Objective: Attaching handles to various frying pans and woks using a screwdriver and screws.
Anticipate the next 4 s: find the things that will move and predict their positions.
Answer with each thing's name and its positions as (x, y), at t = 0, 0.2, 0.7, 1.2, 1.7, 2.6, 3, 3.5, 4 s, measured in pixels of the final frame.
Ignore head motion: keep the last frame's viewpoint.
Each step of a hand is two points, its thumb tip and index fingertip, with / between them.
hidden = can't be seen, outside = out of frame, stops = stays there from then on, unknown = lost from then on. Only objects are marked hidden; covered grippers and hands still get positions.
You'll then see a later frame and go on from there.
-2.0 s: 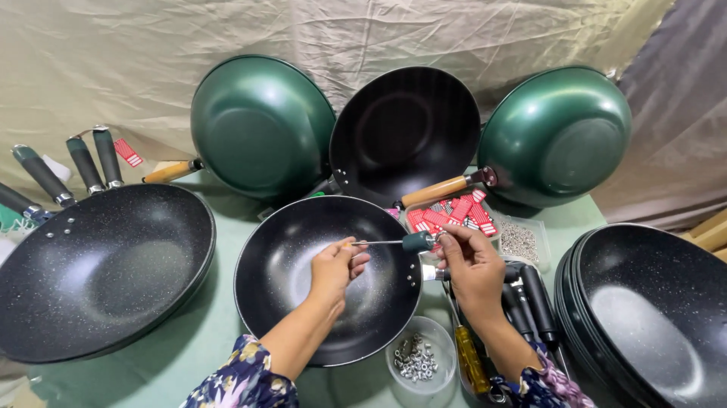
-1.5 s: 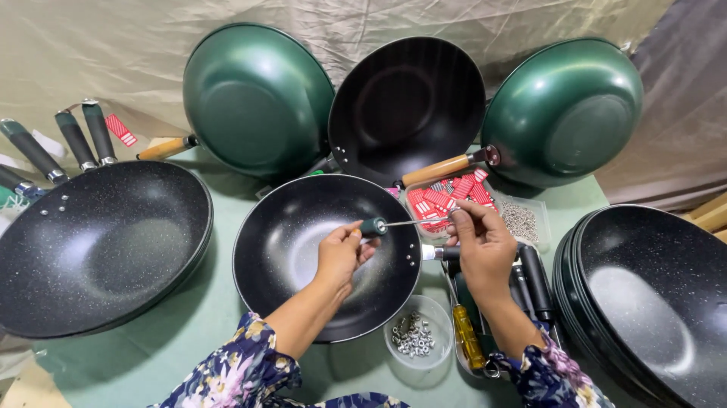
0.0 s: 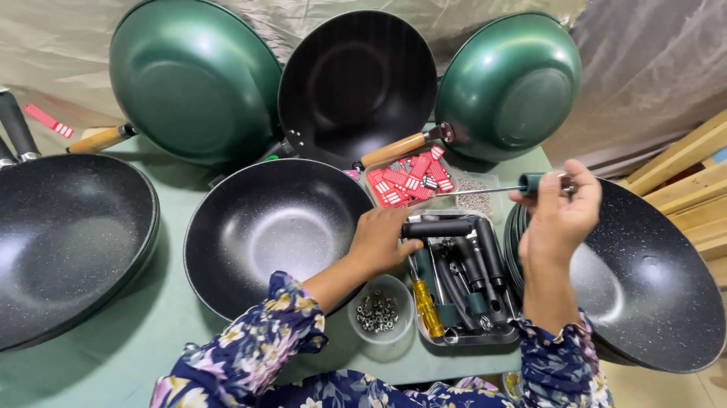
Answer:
black speckled wok: (282, 243) (282, 245) (273, 245) (273, 244) (270, 245) (269, 247) stops
black handle grip: (437, 229) (439, 230) (430, 212) (430, 211) (425, 209) (426, 212) (420, 214) stops
long eye bolt with green end cap: (525, 185) (551, 185) (560, 189) (502, 194) (476, 199) (474, 204) (470, 207) stops
left hand: (421, 245)/(415, 212) (413, 245)/(418, 215) (400, 227)/(406, 211) (404, 228)/(404, 208) (401, 225)/(401, 207) (400, 229)/(399, 211) (398, 230)/(396, 211) stops
right hand: (553, 173)/(568, 167) (579, 174)/(602, 164) (590, 174)/(614, 164) (511, 183)/(529, 171) (475, 193)/(495, 179) (466, 201)/(505, 183) (464, 209)/(489, 186) stops

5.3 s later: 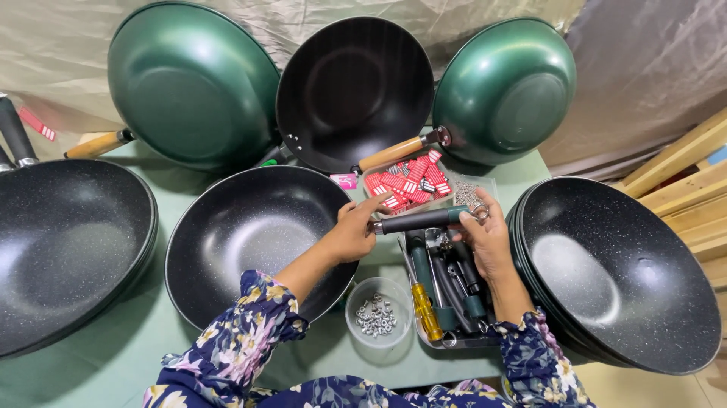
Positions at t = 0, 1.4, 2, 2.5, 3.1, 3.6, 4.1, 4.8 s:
left hand: (370, 237)/(391, 195) (379, 239)/(391, 196) (379, 239)/(390, 197) (379, 239)/(390, 197) (379, 240)/(390, 198) (435, 245)/(440, 205) (448, 228)/(449, 204) (381, 240)/(380, 215)
right hand: (464, 214)/(480, 191) (464, 215)/(479, 192) (461, 217)/(484, 189) (463, 219)/(477, 192) (461, 215)/(476, 194) (457, 212)/(471, 199) (452, 224)/(474, 193) (448, 238)/(455, 205)

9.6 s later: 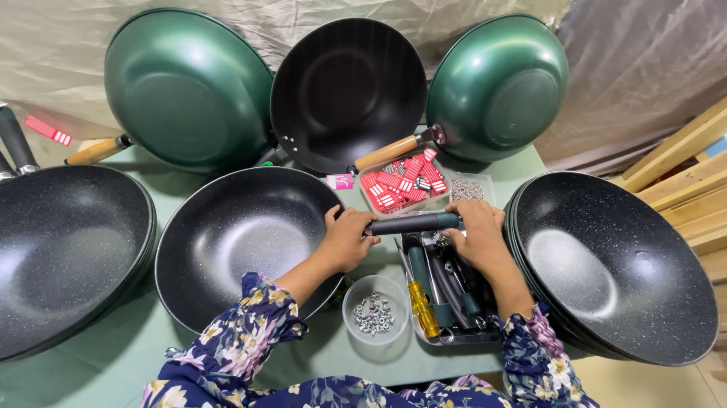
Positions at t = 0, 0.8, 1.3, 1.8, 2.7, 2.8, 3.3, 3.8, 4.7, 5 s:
right hand: (446, 234)/(446, 209) (445, 229)/(446, 209) (447, 234)/(448, 210) (445, 232)/(447, 208) (443, 224)/(445, 206) (439, 226)/(446, 201) (446, 224)/(445, 203) (468, 213)/(470, 200) (461, 215)/(467, 195) (465, 209)/(465, 202)

